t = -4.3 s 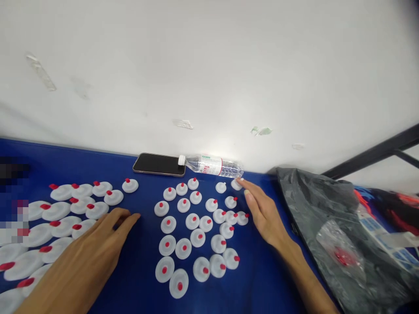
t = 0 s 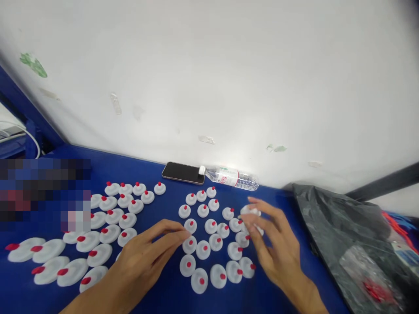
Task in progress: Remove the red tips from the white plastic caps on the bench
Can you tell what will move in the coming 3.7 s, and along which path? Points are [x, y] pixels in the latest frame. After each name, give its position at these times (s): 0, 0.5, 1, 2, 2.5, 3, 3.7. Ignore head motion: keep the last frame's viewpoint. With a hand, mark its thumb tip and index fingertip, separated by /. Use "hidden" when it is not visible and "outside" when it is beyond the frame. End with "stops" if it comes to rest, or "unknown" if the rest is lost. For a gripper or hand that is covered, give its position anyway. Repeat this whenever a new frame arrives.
white plastic cap: [250, 211] [205, 252] [211, 261] [212, 261] [244, 219] [232, 200] hidden
small red tip: hidden [196, 258] [197, 262] [202, 263] [245, 219] [234, 199] hidden
bunch of white caps with red tips: [160, 235] [160, 235] [160, 235] [160, 235] [160, 235] [160, 235] [175, 239]
left hand: [176, 241]/[191, 237] [192, 258]/[198, 257] [197, 263]/[202, 263] [200, 266]/[208, 261] [126, 262]/[151, 246] [65, 232]/[79, 207] [126, 231]/[145, 210]
right hand: [251, 225]/[241, 217] [215, 268]/[205, 264] [215, 278]/[203, 282] unknown

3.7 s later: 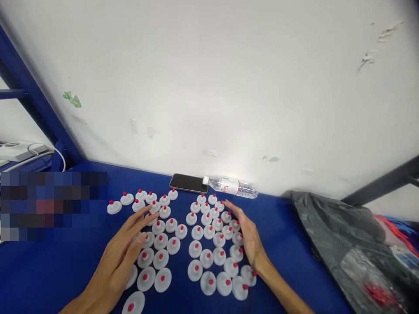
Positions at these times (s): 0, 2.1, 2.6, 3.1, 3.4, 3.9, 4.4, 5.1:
right hand: [241, 211]/[226, 202] [224, 206]/[212, 193] [222, 205]/[210, 193] [226, 202]/[212, 196] stops

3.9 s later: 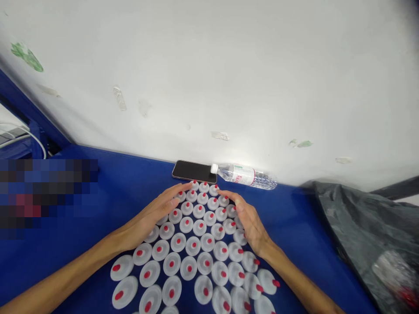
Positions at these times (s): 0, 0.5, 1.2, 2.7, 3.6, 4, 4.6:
right hand: [238, 202]/[221, 189] [239, 200]/[222, 189] [238, 200]/[220, 192] [240, 199]/[223, 200] stops

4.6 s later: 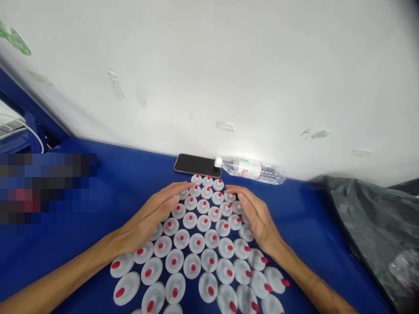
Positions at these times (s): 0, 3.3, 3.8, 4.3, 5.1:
bunch of white caps with red tips: [200, 242] [194, 251] [194, 250] [195, 247] [195, 247]
white cap with red tip: hidden [203, 303] hidden hidden [229, 170]
left hand: [179, 195]/[194, 184] [164, 189]/[188, 184] [163, 189]/[188, 183] [163, 189]/[187, 183] [167, 188]/[187, 182]
right hand: [241, 196]/[226, 194] outside unknown

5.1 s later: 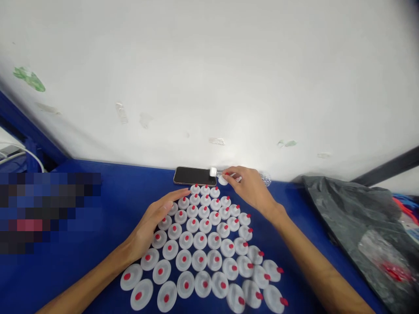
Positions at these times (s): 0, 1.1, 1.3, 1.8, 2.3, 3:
bunch of white caps with red tips: [203, 249] [203, 249] [203, 249] [207, 255] [219, 283] [219, 283]
white cap with red tip: hidden hidden hidden [274, 251] [274, 251] [307, 241]
left hand: [172, 199]/[189, 192] [186, 210]/[194, 208] [187, 212]/[195, 208] [180, 209]/[192, 201] [170, 196]/[175, 196] [168, 194]/[171, 196]
right hand: [226, 176]/[222, 178] [206, 201]/[206, 197] [206, 200]/[206, 198] [214, 188]/[208, 191] [257, 197]/[255, 197] [273, 213]/[264, 214]

